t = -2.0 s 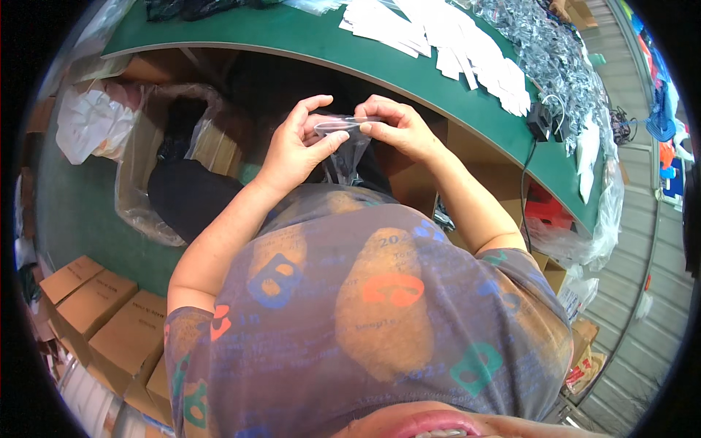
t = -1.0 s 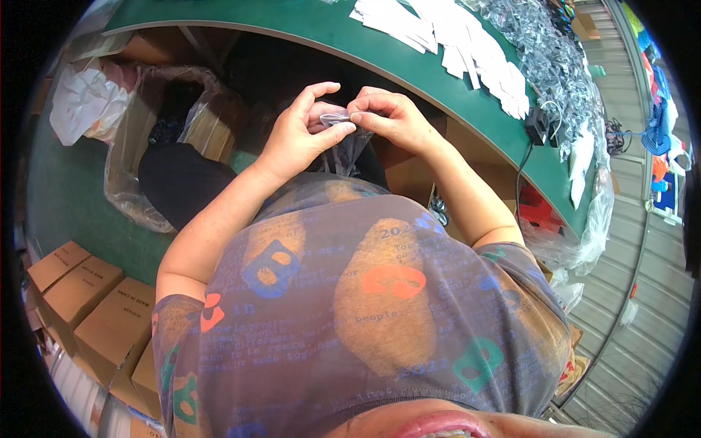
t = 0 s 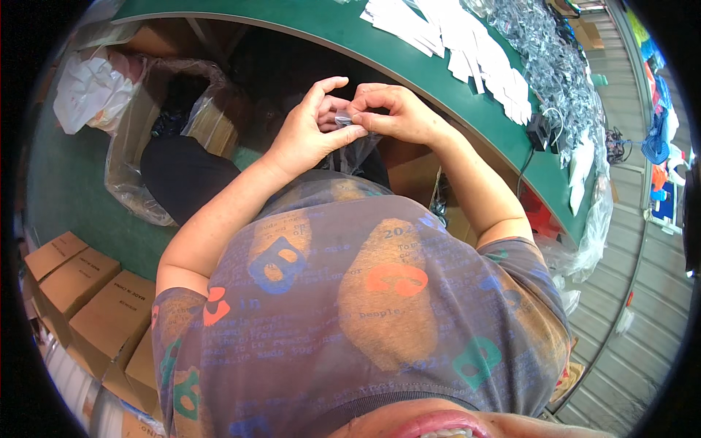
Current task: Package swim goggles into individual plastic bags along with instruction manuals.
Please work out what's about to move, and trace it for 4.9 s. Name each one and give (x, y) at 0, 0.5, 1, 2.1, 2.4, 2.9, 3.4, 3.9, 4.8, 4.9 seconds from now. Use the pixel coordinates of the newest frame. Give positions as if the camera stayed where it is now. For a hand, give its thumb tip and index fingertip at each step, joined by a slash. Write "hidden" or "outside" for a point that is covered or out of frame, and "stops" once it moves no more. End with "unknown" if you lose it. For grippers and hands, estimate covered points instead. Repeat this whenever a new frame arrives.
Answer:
clear bag packed with dark goggles: (352, 147) (353, 150) (353, 146) (413, 143) (563, 203) hidden hidden hidden hidden hidden
left hand: (359, 132)/(347, 83) (361, 136)/(350, 81) (361, 136)/(344, 81) (295, 122)/(289, 119) (311, 106)/(310, 108) (286, 112)/(287, 114) (211, 133)/(218, 134) (299, 51)/(301, 54) outside outside
right hand: (358, 123)/(356, 120) (352, 126)/(353, 122) (348, 112)/(351, 106) (451, 133)/(443, 125) (584, 206)/(582, 201) outside unknown

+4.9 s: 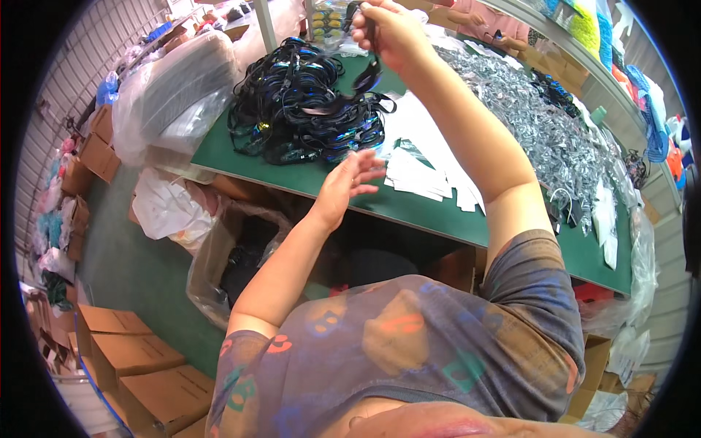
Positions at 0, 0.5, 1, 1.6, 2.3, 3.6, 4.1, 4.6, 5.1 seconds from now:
black swim goggles with mirrored lenses: (368, 72) (301, 221) (307, 237) (325, 246) (314, 246) (255, 224) (307, 233) (331, 244) (337, 257)
left hand: (341, 149)/(368, 154) (284, 191)/(293, 184) (281, 224)/(303, 217) (317, 249)/(320, 237) (312, 241)/(321, 248) (280, 238)/(275, 237) (303, 243)/(299, 233) (334, 255)/(331, 258) (344, 249)/(348, 248)
right hand: (360, 9)/(352, 6) (363, 203)/(326, 183) (356, 220)/(335, 206) (441, 127)/(447, 123) (454, 132)/(456, 131) (361, 254)/(352, 248) (375, 266)/(367, 258) (491, 138)/(493, 134) (453, 174)/(451, 166)

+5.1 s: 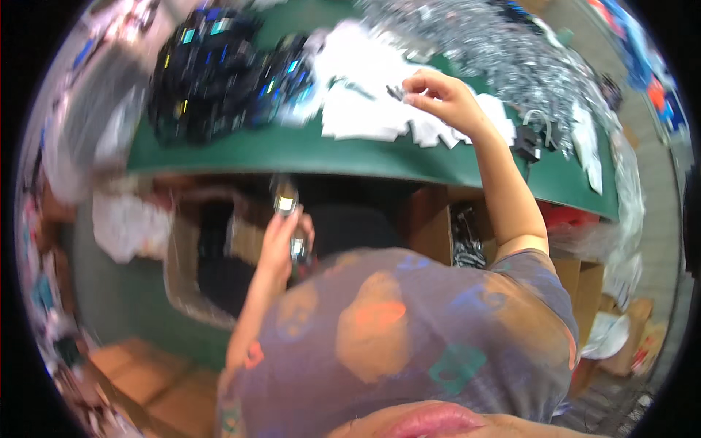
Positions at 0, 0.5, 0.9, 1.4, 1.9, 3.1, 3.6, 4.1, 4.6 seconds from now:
black swim goggles with mirrored lenses: (292, 222) (304, 213) (300, 217) (300, 218) (302, 218) (296, 228) (294, 222) (267, 217) (278, 212)
small clear accessory packet: (396, 93) (306, 219) (303, 226) (302, 226) (303, 225) hidden hidden hidden hidden
white folded instruction manual: hidden hidden hidden (367, 85) (369, 112) (293, 213) (293, 213) (259, 213) (278, 208)
left hand: (298, 211)/(303, 209) (306, 222)/(315, 205) (304, 229)/(310, 210) (308, 232)/(310, 213) (307, 231)/(311, 214) (295, 226)/(306, 213) (297, 229)/(303, 209) (262, 224)/(275, 197) (280, 218)/(286, 202)
right hand: (412, 105)/(409, 95) (328, 228)/(313, 224) (388, 110)/(385, 102) (397, 90)/(396, 85) (402, 122)/(406, 117) (322, 184)/(295, 175) (284, 199)/(277, 150) (289, 208)/(278, 210) (270, 157)/(271, 146)

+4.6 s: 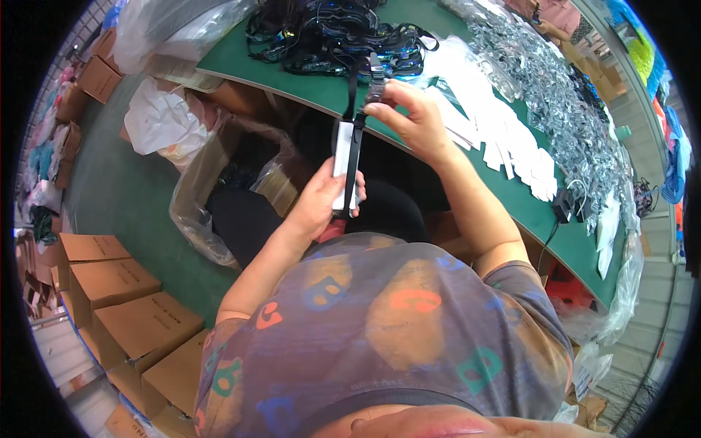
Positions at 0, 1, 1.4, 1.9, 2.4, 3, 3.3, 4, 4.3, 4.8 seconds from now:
black swim goggles with mirrored lenses: (348, 166) (338, 185) (341, 212) (345, 218) (362, 174) (526, 150) (522, 148) (512, 144) (512, 145) (458, 160)
white folded instruction manual: (345, 164) (341, 174) (342, 204) hidden hidden hidden hidden hidden hidden hidden
clear plastic bag: hidden hidden hidden hidden hidden hidden hidden (467, 56) (420, 94) (320, 219)
left hand: (345, 174)/(354, 162) (340, 180)/(360, 177) (337, 183)/(368, 199) (347, 196)/(367, 222) (368, 193)/(370, 164) (448, 99)/(454, 94) (456, 96)/(456, 94) (458, 75)/(455, 73) (407, 89)/(406, 78) (314, 200)/(317, 209)
right hand: (369, 114)/(371, 105) (360, 145)/(345, 129) (380, 182)/(358, 179) (367, 213)/(362, 198) (360, 212)/(357, 193) (502, 151)/(508, 142) (499, 151)/(505, 143) (490, 151)/(495, 145) (489, 152)/(493, 147) (422, 194)/(426, 166)

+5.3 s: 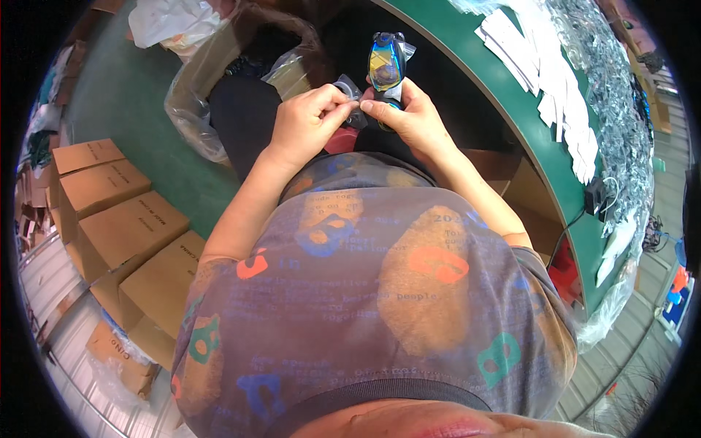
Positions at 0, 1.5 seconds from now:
black swim goggles with mirrored lenses: (386, 74) (364, 114)
clear plastic bag: (348, 99) (366, 103)
left hand: (348, 107)/(343, 105) (346, 87)/(347, 82)
right hand: (364, 106)/(368, 83) (368, 140)/(381, 112)

